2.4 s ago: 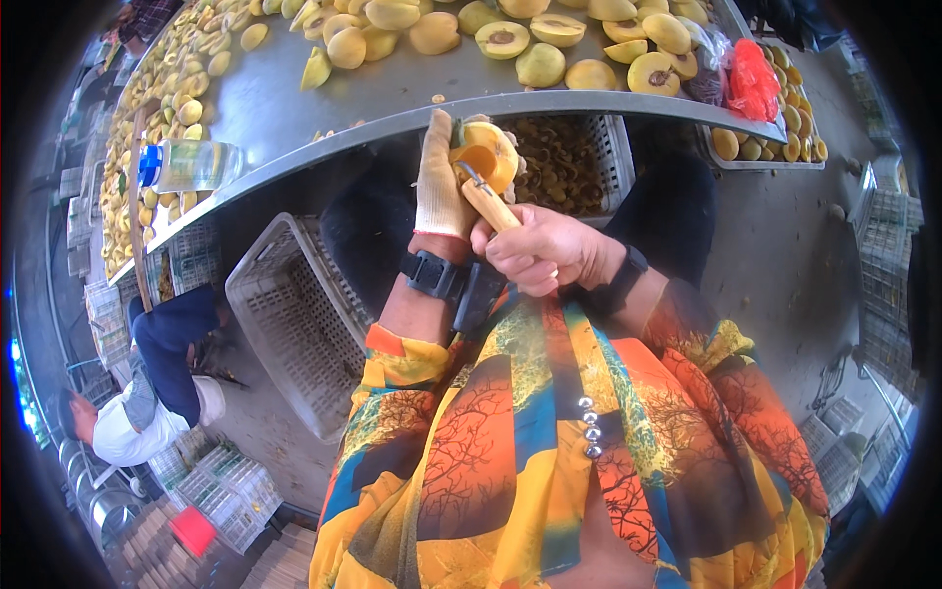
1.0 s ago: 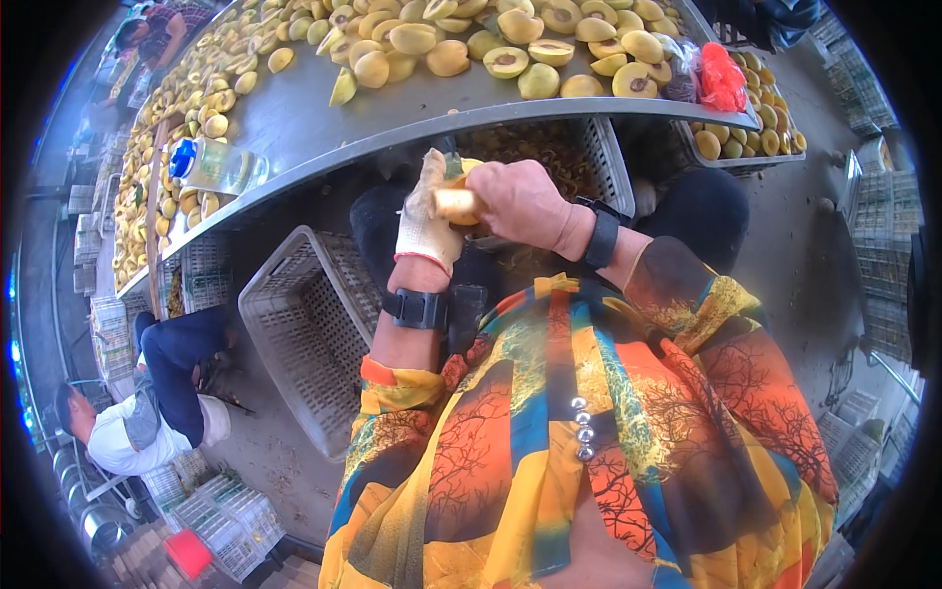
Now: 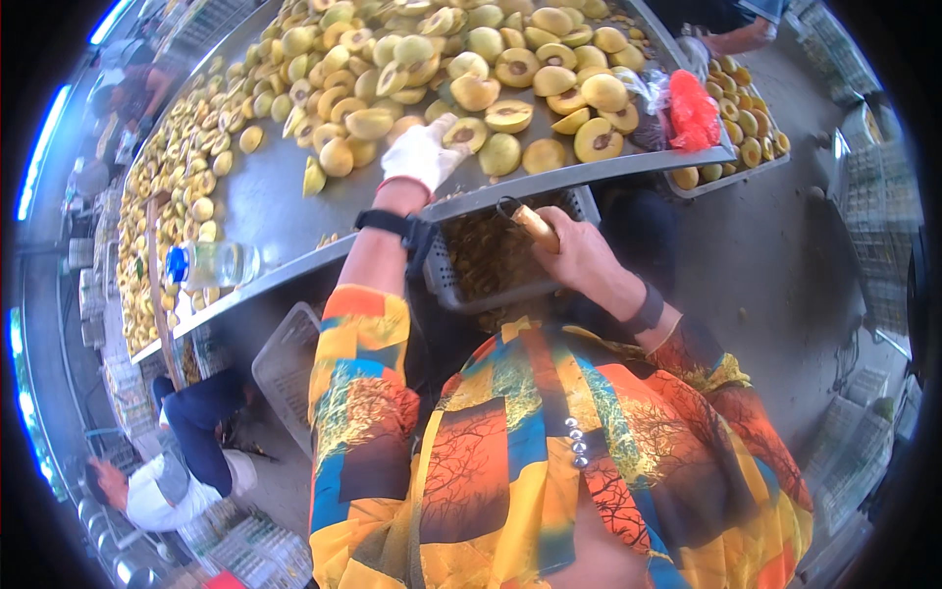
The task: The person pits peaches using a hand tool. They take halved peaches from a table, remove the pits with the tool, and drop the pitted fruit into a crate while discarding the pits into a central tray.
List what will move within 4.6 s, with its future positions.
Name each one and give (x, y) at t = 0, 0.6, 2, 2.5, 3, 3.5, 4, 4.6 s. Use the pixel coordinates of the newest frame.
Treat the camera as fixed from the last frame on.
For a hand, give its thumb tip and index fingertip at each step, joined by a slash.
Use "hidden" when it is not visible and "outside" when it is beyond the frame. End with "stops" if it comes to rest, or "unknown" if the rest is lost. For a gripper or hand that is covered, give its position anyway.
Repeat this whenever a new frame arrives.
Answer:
wooden-handled pitting tool: (533, 225) (525, 149) (466, 242) (466, 255) (470, 261) (485, 244) (464, 203) (480, 239)
yellow-green peach half: (465, 135) (469, 170) (450, 204) (461, 221) (469, 228) (421, 229) (457, 233) (379, 297)
left hand: (466, 153)/(449, 127) (477, 208)/(455, 132) (419, 186)/(442, 179) (439, 183)/(462, 195) (452, 186)/(477, 200) (380, 204)/(423, 206) (419, 205)/(451, 203) (297, 224)/(275, 216)
right hand: (539, 247)/(541, 223) (502, 170)/(493, 172) (460, 271)/(465, 263) (456, 290)/(463, 282) (458, 294)/(467, 291) (478, 281)/(475, 282) (460, 233)/(479, 215) (494, 258)/(499, 240)

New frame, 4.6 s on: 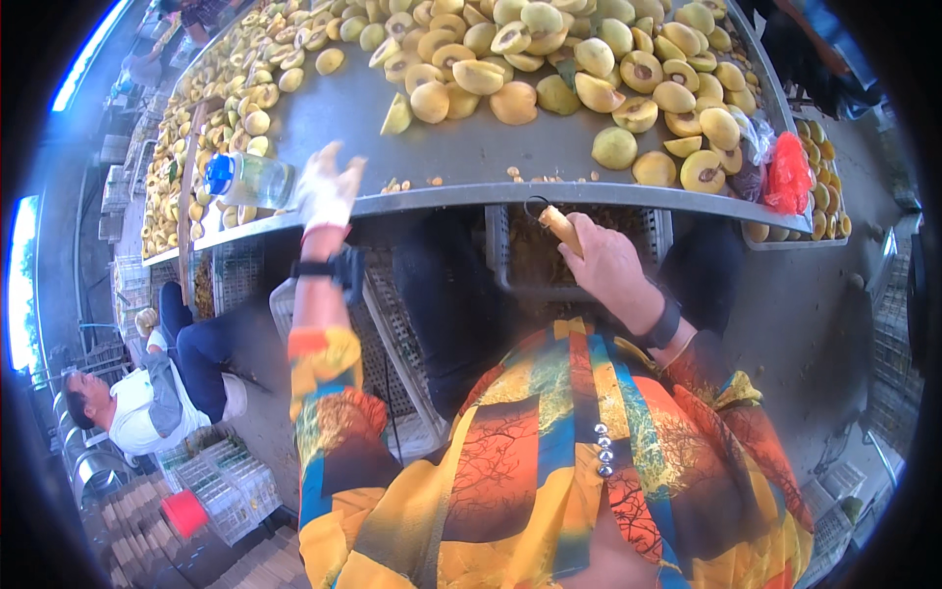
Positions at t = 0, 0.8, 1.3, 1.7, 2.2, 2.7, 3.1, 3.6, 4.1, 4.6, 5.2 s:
wooden-handled pitting tool: (559, 227) (557, 172) (540, 226) (541, 243) (534, 253) (535, 253) (537, 256) (559, 254) (534, 234) (576, 231) (652, 215)
yellow-green peach half: (441, 258) (340, 309) stops
large yellow peach half: hidden (502, 198) (509, 204) (527, 216) (522, 221) (532, 220) (541, 218) (507, 201) (522, 217) (343, 301) hidden
left hand: (361, 163)/(337, 149) (461, 211)/(486, 168) (468, 190)/(490, 173) (493, 196)/(509, 178) (489, 181)/(508, 179) (509, 172)/(536, 183) (525, 173)/(543, 184) (458, 172)/(499, 176) (478, 186)/(511, 183) (346, 287)/(326, 275) (575, 163)/(553, 125)
right hand: (568, 250)/(578, 233) (526, 189)/(516, 187) (532, 256)/(556, 243) (533, 274)/(550, 260) (527, 276)/(530, 264) (522, 289)/(528, 283) (523, 294)/(527, 288) (550, 297)/(541, 293) (528, 264)/(539, 237) (576, 253)/(599, 243) (625, 225)/(638, 219)

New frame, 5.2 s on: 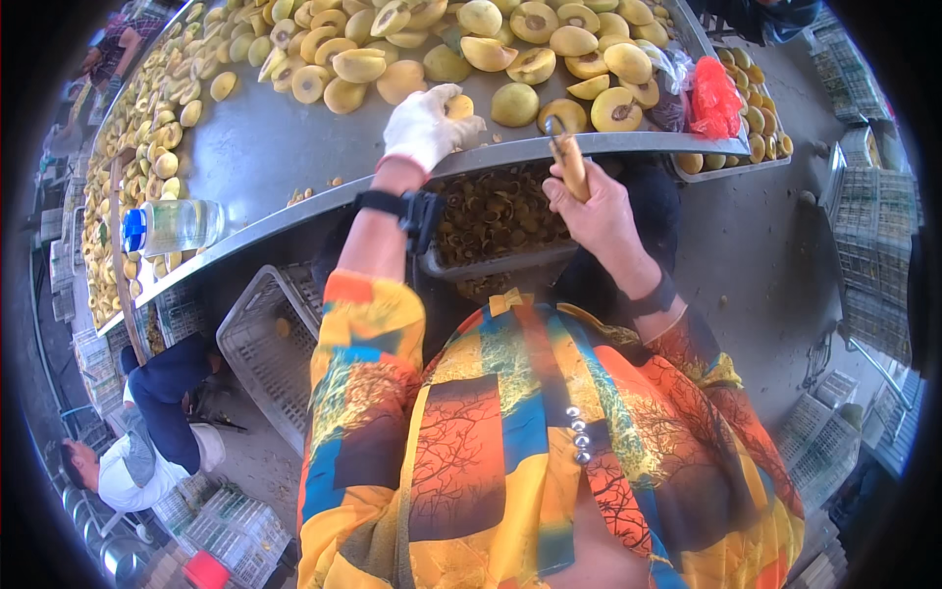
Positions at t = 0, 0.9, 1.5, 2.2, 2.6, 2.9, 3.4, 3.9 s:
wooden-handled pitting tool: (570, 165) (466, 204) (468, 212) (461, 233) (460, 240) (462, 246) (475, 274) (516, 238)
yellow peach half: (456, 109) (433, 185) (442, 188) (443, 194) (458, 191) (469, 193) (284, 271) (295, 324)
left hand: (479, 128)/(451, 94) (383, 165)/(426, 152) (407, 170)/(428, 154) (401, 157)/(434, 160) (433, 156)/(449, 170) (442, 158)/(462, 173) (253, 243)/(276, 236) (535, 119)/(538, 101)
right hand: (541, 181)/(556, 173) (463, 235)/(476, 214) (465, 243)/(484, 228) (452, 269)/(451, 257) (457, 275)/(453, 261) (455, 281)/(453, 276) (489, 287)/(494, 273) (523, 263)/(533, 243)

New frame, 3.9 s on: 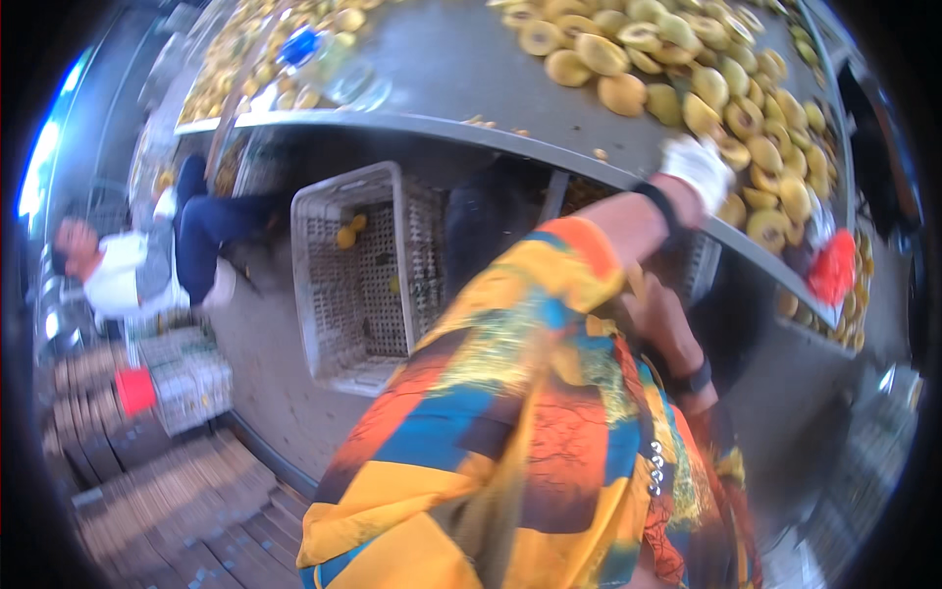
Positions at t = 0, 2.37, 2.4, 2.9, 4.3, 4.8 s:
wooden-handled pitting tool: (634, 277) (644, 222) (645, 222) (619, 249) (631, 255) (628, 255)
greenish peach half: (696, 156) (659, 185) (662, 186) (662, 219) (656, 226) (654, 230)
left hand: (708, 193)/(715, 181) (613, 145)/(634, 149) (617, 147)/(638, 150) (656, 180)/(653, 199) (645, 181)/(649, 202) (650, 186)/(656, 212)
right hand: (628, 300)/(644, 290) (629, 241)/(645, 239) (629, 242)/(646, 240) (616, 273)/(625, 264) (607, 281)/(612, 280) (604, 285)/(603, 279)

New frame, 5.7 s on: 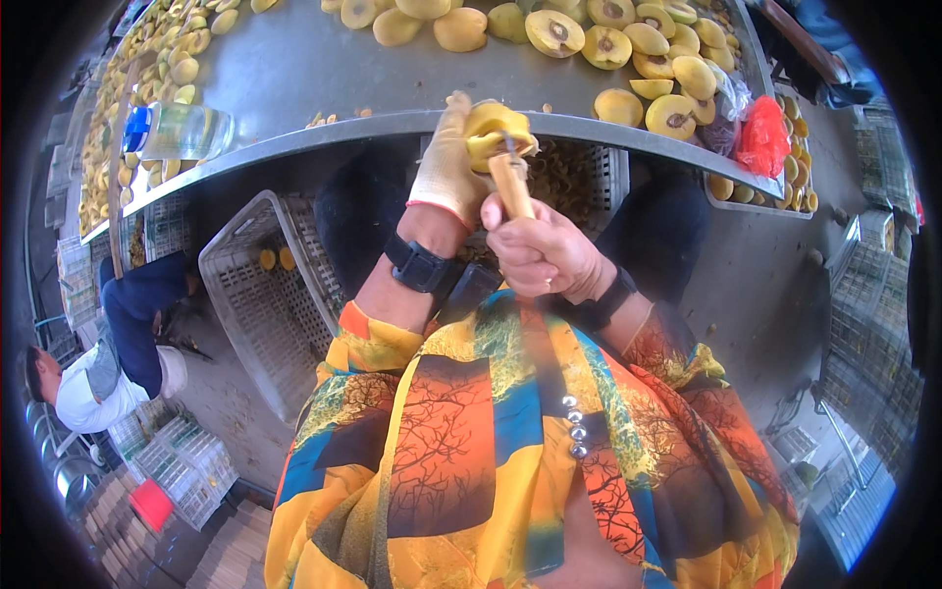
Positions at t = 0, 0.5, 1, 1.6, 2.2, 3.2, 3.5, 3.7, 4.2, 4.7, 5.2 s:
wooden-handled pitting tool: (512, 186) (536, 220) (550, 190) (636, 107) (528, 155) (502, 172) (492, 185) (491, 185) (487, 193) (504, 205) (512, 216)
greenish peach half: (496, 133) (341, 172) hidden hidden (281, 276) stops
yellow peach half: (555, 32) (555, 32) (555, 32) (565, 97) (480, 120) (489, 125) (487, 143) (493, 142) (497, 148) (364, 170) hidden
left hand: (455, 100)/(498, 110) (339, 160)/(338, 143) (535, 48)/(527, 7) (543, 115)/(562, 85) (418, 83)/(468, 79) (459, 82)/(493, 84) (464, 89)/(490, 112) (472, 90)/(493, 114) (465, 94)/(500, 119) (319, 135)/(377, 146) (367, 78)/(356, 64)
right hand: (506, 235)/(496, 225) (540, 241)/(551, 229) (544, 224)/(562, 216) (607, 114)/(598, 122) (509, 180)/(535, 172) (484, 214)/(484, 208) (472, 221)/(470, 213) (469, 224)/(471, 218) (466, 232)/(474, 230) (494, 235)/(496, 227) (502, 248)/(514, 237)

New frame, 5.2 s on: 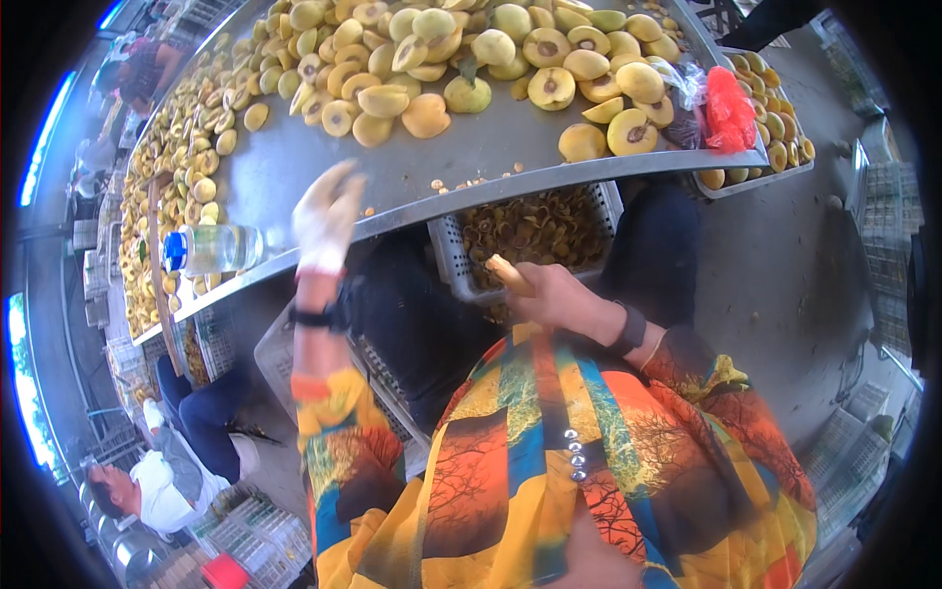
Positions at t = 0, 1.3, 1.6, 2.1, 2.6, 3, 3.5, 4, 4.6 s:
wooden-handled pitting tool: (509, 275) (486, 235) (492, 244) (493, 260) (475, 272) (472, 273) (506, 289) (541, 234) (488, 215)
orange-tinted peach half: (425, 116) (448, 227) (461, 227) (463, 238) (465, 234) (465, 229) (322, 354) hidden hidden
yellow peach half: (383, 100) (383, 100) (383, 100) (383, 100) (383, 100) (383, 100) (383, 100) (385, 153) (450, 258)
left hand: (353, 189)/(341, 177) (400, 208)/(441, 198) (419, 212)/(443, 194) (441, 204)/(477, 203) (432, 198)/(459, 202) (417, 195)/(467, 198) (304, 326)/(295, 326) (413, 162)/(390, 133) (401, 227)/(444, 213)
right hand: (506, 306)/(517, 293) (477, 264)/(497, 247) (484, 270)/(501, 257) (492, 287)/(501, 277) (472, 305)/(470, 289) (472, 311)/(464, 307) (517, 307)/(522, 294) (529, 260)/(537, 240) (477, 238)/(474, 232)

